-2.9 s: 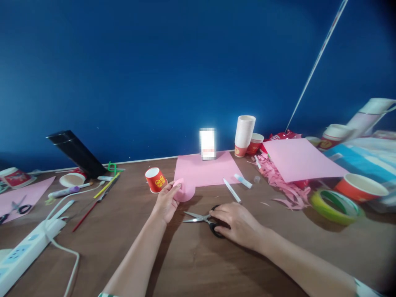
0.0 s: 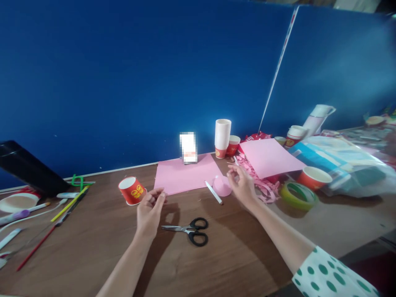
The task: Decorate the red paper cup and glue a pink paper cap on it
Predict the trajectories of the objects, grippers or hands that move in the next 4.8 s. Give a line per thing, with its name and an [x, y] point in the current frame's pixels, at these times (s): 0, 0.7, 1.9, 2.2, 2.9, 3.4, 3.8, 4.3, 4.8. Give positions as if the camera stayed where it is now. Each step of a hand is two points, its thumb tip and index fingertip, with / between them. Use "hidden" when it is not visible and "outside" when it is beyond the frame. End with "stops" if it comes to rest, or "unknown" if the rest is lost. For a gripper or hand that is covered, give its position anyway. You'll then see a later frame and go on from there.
pink paper circle: [222, 186] [222, 186] [222, 186] [222, 186] [222, 185] [222, 185] [217, 177] [183, 186] [183, 186]
black-handled scissors: [188, 230] [188, 229] [213, 189] [239, 170] hidden hidden hidden [240, 177] [240, 177]
red paper cup with yellow print: [132, 191] [136, 189] [163, 191] [183, 201] [185, 205] [185, 205] [189, 210] stops
left hand: [165, 193]/[162, 188] [147, 191]/[125, 184] [167, 194]/[161, 187] [186, 210]/[179, 190] [189, 213]/[184, 195] [189, 213]/[184, 194] [189, 220]/[188, 196] stops
right hand: [229, 174]/[227, 168] [194, 237]/[191, 226] [217, 192]/[214, 189] [239, 173]/[239, 171] [221, 184]/[227, 173] [221, 184]/[222, 173] [214, 175]/[215, 166] [197, 172]/[197, 168] [198, 181]/[198, 176]

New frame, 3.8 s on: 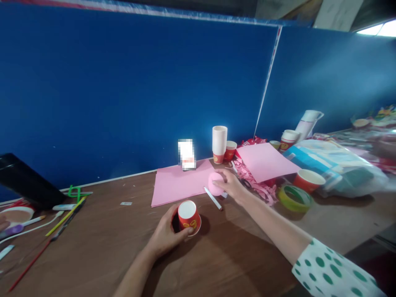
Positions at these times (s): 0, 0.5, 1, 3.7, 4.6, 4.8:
pink paper circle: [216, 183] [183, 193] stops
white and blue glue tube: hidden hidden [217, 190] [217, 190] [212, 189] [208, 196]
right hand: [212, 181]/[214, 171] [196, 178]/[196, 174] [197, 187]/[197, 182] [242, 265]/[237, 262] [213, 191]/[212, 187] [208, 201]/[206, 195]

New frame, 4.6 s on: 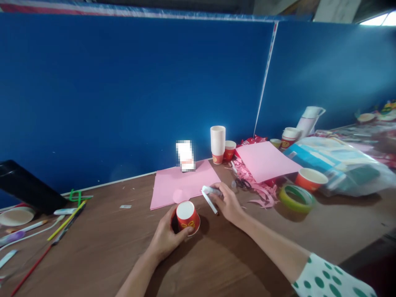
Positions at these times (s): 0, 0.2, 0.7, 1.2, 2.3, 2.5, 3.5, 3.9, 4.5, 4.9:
white and blue glue tube: [210, 191] [205, 199] [209, 203] [209, 194] [195, 217] [194, 216] [195, 216] [196, 217] [198, 220] [199, 219]
left hand: [190, 227]/[185, 204] [192, 228]/[187, 204] [190, 230]/[190, 206] [188, 227]/[172, 194] [196, 218]/[198, 215] [195, 217]/[198, 214] [194, 214]/[197, 214] [196, 214]/[198, 217] [198, 216]/[200, 217] [199, 215]/[202, 221]
right hand: [211, 193]/[211, 188] [206, 203]/[204, 197] [208, 203]/[205, 198] [211, 196]/[210, 192] [203, 224]/[203, 219] [203, 224]/[202, 221] [205, 225]/[203, 221] [208, 227]/[205, 226] [204, 226]/[202, 220] [205, 226]/[201, 219]

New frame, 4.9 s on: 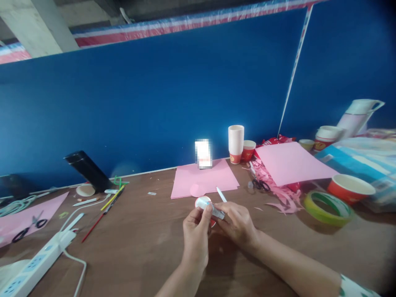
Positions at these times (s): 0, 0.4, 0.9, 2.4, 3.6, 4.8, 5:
white and blue glue tube: [211, 210] [211, 209] [212, 209] [230, 188] [224, 202] [227, 196] [226, 197]
left hand: [211, 206]/[214, 212] [212, 205]/[213, 212] [212, 206]/[213, 213] [217, 211]/[204, 195] stops
right hand: [216, 216]/[213, 210] [217, 217]/[211, 203] [217, 217]/[211, 203] [231, 188]/[230, 189] [222, 205]/[220, 199] [225, 198]/[225, 194] [225, 199]/[224, 195]

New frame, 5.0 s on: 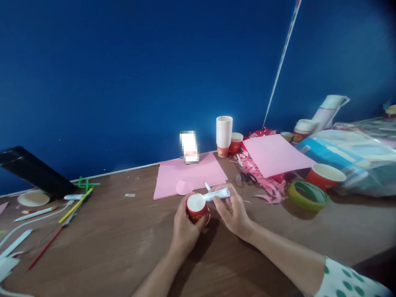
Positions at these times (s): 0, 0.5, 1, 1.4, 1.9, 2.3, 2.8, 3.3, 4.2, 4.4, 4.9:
left hand: [207, 211]/[196, 194] [207, 211]/[195, 195] [206, 211]/[194, 194] [207, 211]/[194, 194] [205, 211]/[192, 195] [206, 211]/[193, 196] [205, 212]/[193, 196] [199, 214]/[189, 193] [203, 211]/[192, 195] stops
right hand: [216, 197]/[214, 193] [215, 200]/[214, 194] [216, 201]/[215, 195] [216, 201]/[215, 195] [218, 198]/[217, 193] [216, 201]/[214, 195] [216, 203]/[213, 197] [219, 197]/[217, 192] [214, 207]/[212, 202] [214, 207]/[212, 201] [217, 204]/[214, 199]

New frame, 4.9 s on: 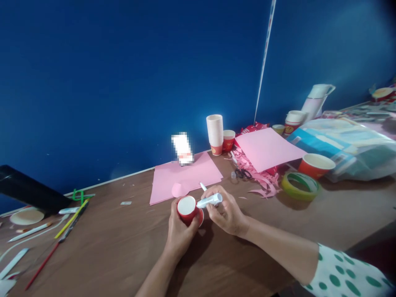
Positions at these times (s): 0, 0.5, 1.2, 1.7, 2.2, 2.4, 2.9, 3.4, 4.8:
white and blue glue tube: [210, 200] [207, 211] [207, 212] [207, 214] [209, 202] [209, 201] [208, 209] [225, 171] [224, 173]
left hand: [198, 213]/[186, 199] [196, 214]/[186, 198] [197, 213]/[187, 198] [196, 213]/[187, 199] [196, 213]/[185, 198] [196, 212]/[186, 198] [197, 213]/[186, 199] [196, 213]/[184, 198] [179, 197]/[174, 185]
right hand: [209, 205]/[206, 200] [206, 215]/[201, 212] [208, 217]/[200, 211] [209, 218]/[201, 215] [209, 208]/[206, 201] [208, 206]/[206, 198] [207, 214]/[203, 207] [226, 174]/[226, 170] [222, 175]/[219, 173]

